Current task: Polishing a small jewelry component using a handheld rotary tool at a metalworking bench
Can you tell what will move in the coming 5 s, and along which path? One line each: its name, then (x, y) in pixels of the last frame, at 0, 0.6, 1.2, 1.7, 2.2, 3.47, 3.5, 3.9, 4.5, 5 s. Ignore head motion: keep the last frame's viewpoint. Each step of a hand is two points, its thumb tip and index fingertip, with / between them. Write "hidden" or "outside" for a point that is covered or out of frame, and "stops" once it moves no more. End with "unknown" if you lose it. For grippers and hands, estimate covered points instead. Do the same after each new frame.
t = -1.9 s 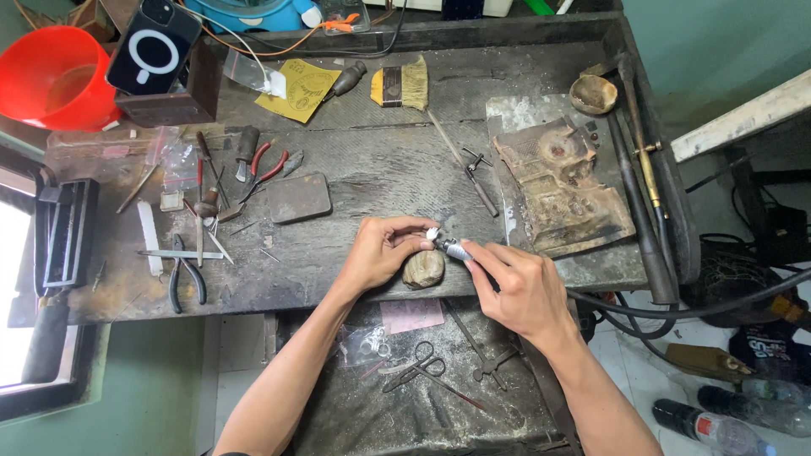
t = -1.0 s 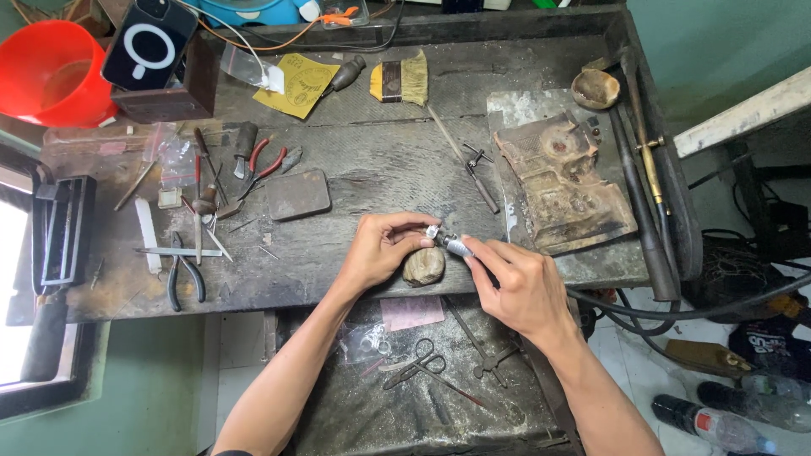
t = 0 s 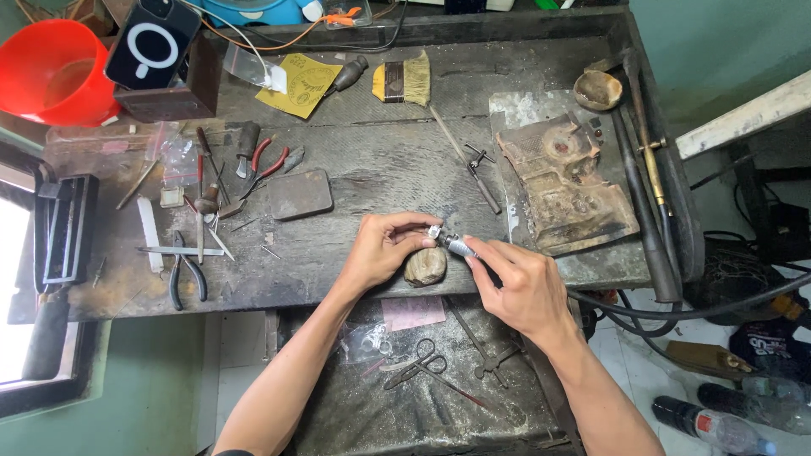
small silver ring: (435, 232) (434, 232) (431, 230) (434, 231) (432, 232) (432, 232) (432, 232) (431, 230) (432, 230) (419, 218)
corded rotary tool handpiece: (460, 248) (460, 250) (478, 249) (459, 250) (456, 252) (457, 251) (457, 251) (457, 250) (458, 249) (480, 248)
left hand: (434, 241)/(439, 219) (435, 241)/(439, 219) (431, 237)/(439, 215) (432, 242)/(440, 219) (432, 242)/(438, 222) (432, 241)/(437, 218) (432, 241)/(438, 218) (431, 240)/(437, 218) (432, 241)/(437, 219) (420, 225)/(430, 206)
right hand: (471, 257)/(464, 246) (470, 259)/(462, 248) (489, 261)/(483, 250) (473, 259)/(465, 249) (470, 263)/(463, 251) (469, 261)/(463, 249) (469, 261)/(463, 249) (468, 261)/(462, 249) (469, 261)/(463, 248) (489, 259)/(482, 246)

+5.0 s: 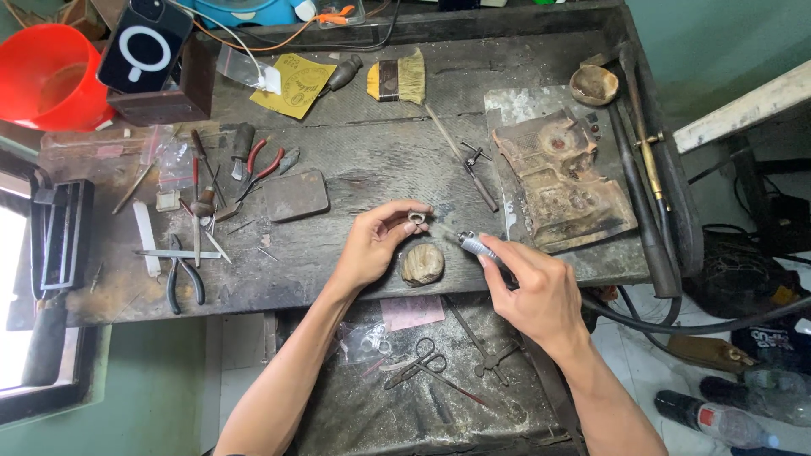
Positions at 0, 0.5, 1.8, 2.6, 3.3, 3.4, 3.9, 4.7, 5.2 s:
small silver ring: (417, 218) (418, 219) (431, 230) stops
corded rotary tool handpiece: (478, 247) (472, 249) (457, 249) (458, 249) (457, 248) (456, 249) (454, 252) (458, 252) (461, 249)
left hand: (418, 225)/(428, 205) (422, 228)/(424, 207) (431, 240)/(435, 220) stops
right hand: (487, 258)/(480, 245) (480, 258)/(475, 246) (466, 259)/(461, 247) stops

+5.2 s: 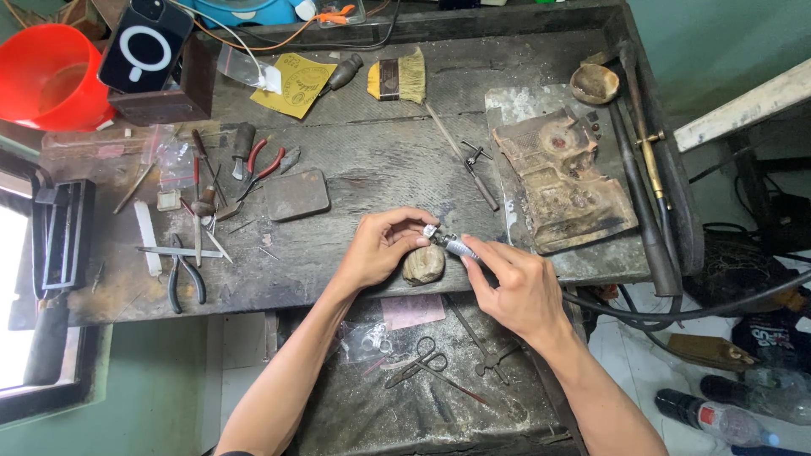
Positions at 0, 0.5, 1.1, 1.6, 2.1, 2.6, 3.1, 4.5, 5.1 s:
corded rotary tool handpiece: (461, 248) (461, 248) (460, 249) (481, 249) (479, 251) (461, 248) stops
right hand: (467, 258)/(463, 246) (467, 257)/(463, 244) (467, 259)/(463, 247) (489, 260)/(483, 246) (486, 262)/(482, 249) (469, 259)/(465, 246) stops

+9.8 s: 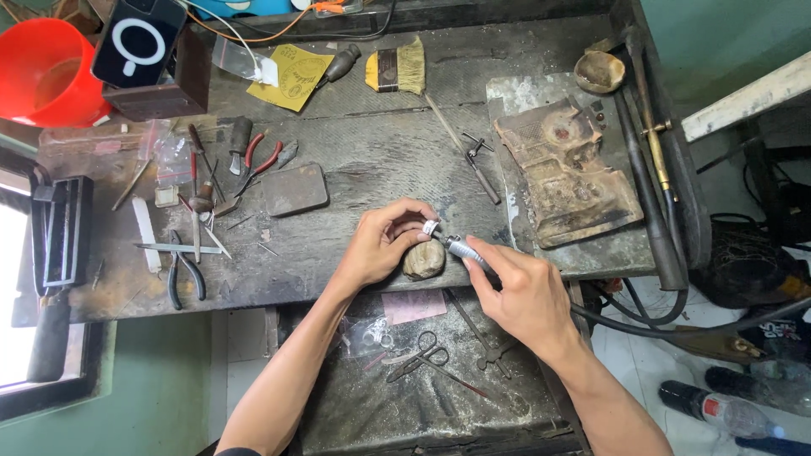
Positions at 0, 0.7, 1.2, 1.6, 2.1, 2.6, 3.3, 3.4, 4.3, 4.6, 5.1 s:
corded rotary tool handpiece: (465, 251) (466, 251) (494, 252) (468, 248) (466, 248) (497, 244) (480, 247) (479, 248) (469, 247) stops
right hand: (470, 262)/(467, 248) (470, 260)/(467, 246) (494, 262)/(490, 244) (475, 260)/(469, 245) (469, 259)/(466, 244) (498, 252)/(497, 234) (483, 258)/(479, 242) (482, 258)/(478, 244) (474, 258)/(468, 245) stops

